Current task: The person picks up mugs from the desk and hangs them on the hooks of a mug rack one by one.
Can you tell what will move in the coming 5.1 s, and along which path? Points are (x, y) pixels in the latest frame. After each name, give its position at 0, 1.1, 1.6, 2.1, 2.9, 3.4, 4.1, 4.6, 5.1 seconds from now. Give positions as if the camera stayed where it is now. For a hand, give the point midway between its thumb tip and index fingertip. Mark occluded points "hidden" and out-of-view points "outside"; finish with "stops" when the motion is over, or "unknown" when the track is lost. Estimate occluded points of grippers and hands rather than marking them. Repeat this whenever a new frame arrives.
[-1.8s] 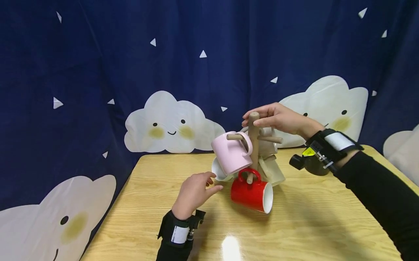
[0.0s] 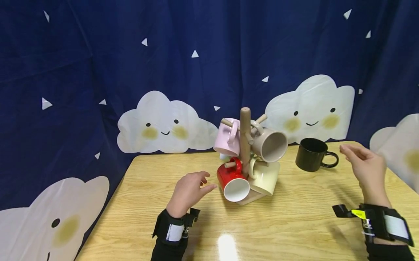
black mug: (312, 154) (313, 155) (349, 140) (324, 162) (246, 198) (243, 194) (242, 190) (238, 166) hidden
left hand: (215, 182) (215, 182) (211, 180) (214, 180) (221, 178) (245, 175) (246, 174) (236, 156) unknown
right hand: (339, 145) (333, 160) (380, 145) (354, 156) (272, 182) (269, 181) (285, 163) (301, 154) unknown

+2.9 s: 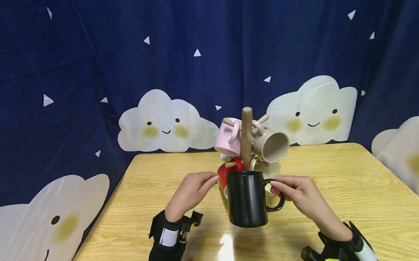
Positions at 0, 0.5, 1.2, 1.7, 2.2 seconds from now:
black mug: (247, 199) (244, 194) (243, 189) (238, 164) hidden
left hand: (221, 178) (246, 176) (247, 174) (237, 156) unknown
right hand: (273, 183) (270, 181) (286, 164) (303, 155) unknown

